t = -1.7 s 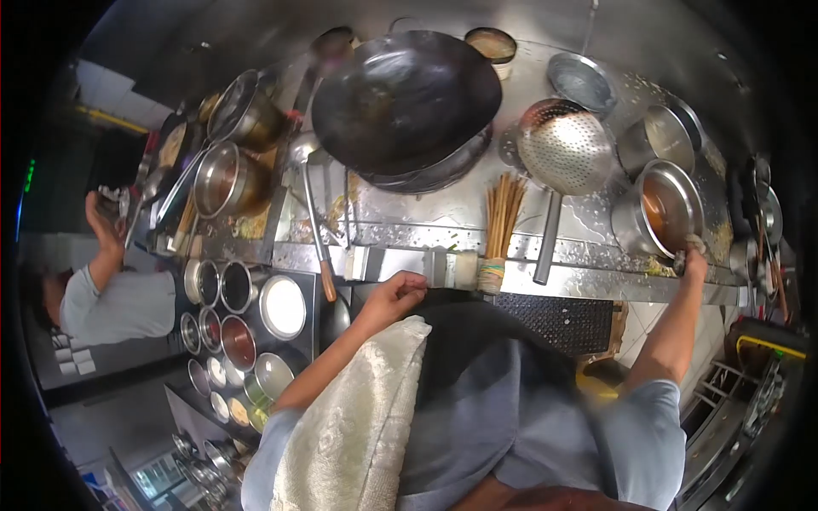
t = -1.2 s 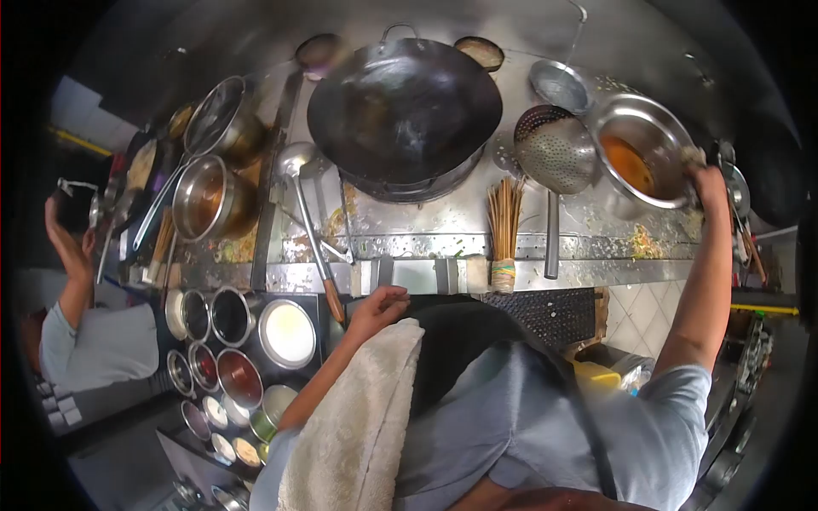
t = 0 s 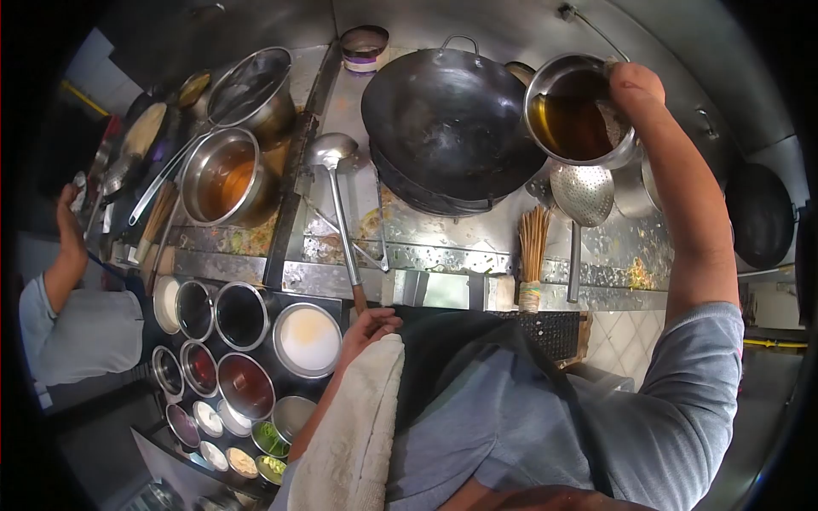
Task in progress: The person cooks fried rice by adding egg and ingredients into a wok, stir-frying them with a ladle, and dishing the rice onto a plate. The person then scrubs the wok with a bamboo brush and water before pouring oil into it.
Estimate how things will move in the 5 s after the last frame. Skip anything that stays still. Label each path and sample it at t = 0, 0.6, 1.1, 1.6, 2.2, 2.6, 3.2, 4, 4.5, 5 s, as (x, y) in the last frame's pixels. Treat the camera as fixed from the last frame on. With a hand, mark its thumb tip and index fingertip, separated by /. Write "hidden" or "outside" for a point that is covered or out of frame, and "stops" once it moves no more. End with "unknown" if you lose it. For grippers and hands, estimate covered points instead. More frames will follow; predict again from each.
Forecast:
steel oil pot: (580, 112) (567, 102) (564, 101) (560, 103) (562, 101) (559, 101) (570, 109) (647, 246) stops
gray rag: hidden hidden hidden hidden hidden hidden (606, 68) (683, 263) (689, 294) (517, 292)
left hand: (390, 327)/(390, 312) (383, 329)/(383, 311) (379, 334)/(378, 316) (380, 338)/(378, 320) (386, 344)/(382, 326) (387, 347)/(382, 330) (400, 351)/(398, 334) (480, 331)/(481, 314) (507, 331)/(502, 317) (489, 347)/(487, 329)
right hand: (620, 78)/(620, 79) (602, 61)/(601, 62) (587, 53)/(587, 57) (583, 55)/(583, 57) (581, 51)/(579, 52) (576, 53)/(573, 52) (615, 78)/(616, 78) (679, 266)/(682, 273) (685, 281)/(685, 287) (526, 294)/(513, 280)

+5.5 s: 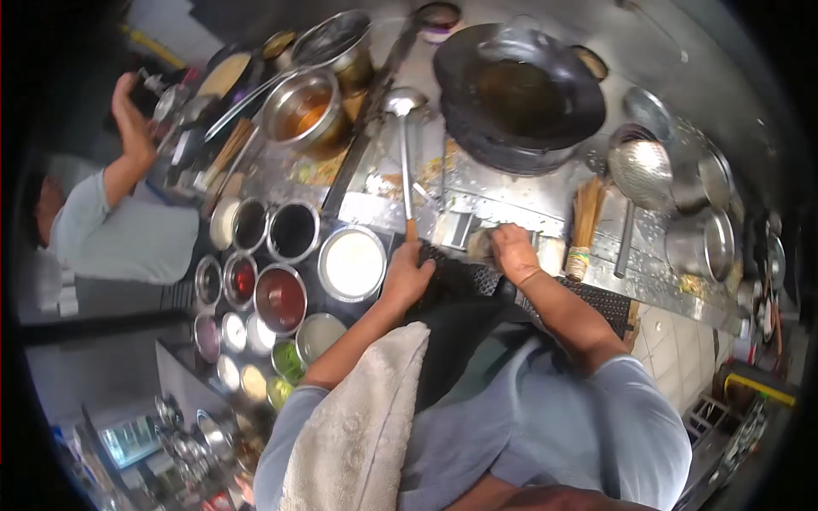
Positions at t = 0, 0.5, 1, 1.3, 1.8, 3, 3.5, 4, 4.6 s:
steel ladle with wooden handle: (406, 175) (409, 161) (434, 113) (621, 118) (674, 96) (551, 108) (560, 128) (574, 137) (576, 132)
left hand: (431, 265)/(418, 244) (425, 238)/(418, 238) (483, 262)/(477, 255) (526, 253)/(523, 250) (498, 264)/(500, 262) (451, 282)/(452, 280) (436, 286)/(439, 284) (424, 291)/(427, 292) (420, 291)/(424, 290)
right hand: (496, 242)/(492, 231) (512, 256)/(516, 236) (492, 241)/(481, 209) (617, 172)/(613, 163) (668, 119)/(666, 126) (572, 120)/(563, 127) (585, 160)/(587, 165) (594, 177)/(593, 180) (582, 183)/(582, 171)

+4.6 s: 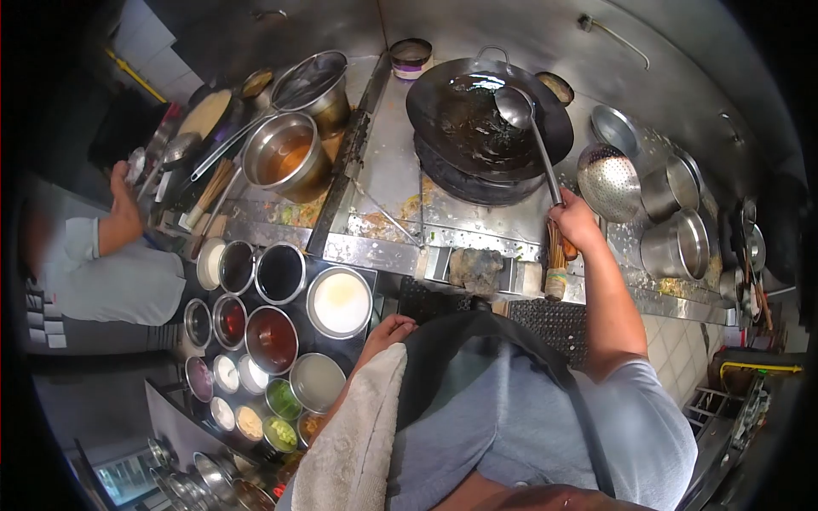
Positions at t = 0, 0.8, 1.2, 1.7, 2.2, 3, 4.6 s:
steel ladle with wooden handle: (544, 160) (528, 179) (535, 195) (535, 195) (535, 195) (535, 195) hidden
white towel: (351, 434) (343, 484) (421, 413) (540, 366) (721, 271) (559, 483) outside
left hand: (408, 324)/(412, 324) (332, 454)/(359, 437) (405, 320)/(398, 301) (560, 416)/(547, 362) outside/(613, 480) outside unknown
right hand: (553, 208)/(552, 197) (564, 242)/(565, 208) (474, 293)/(445, 263) (518, 173)/(505, 172) (650, 381)/(626, 391) (685, 373)/(667, 368) outside

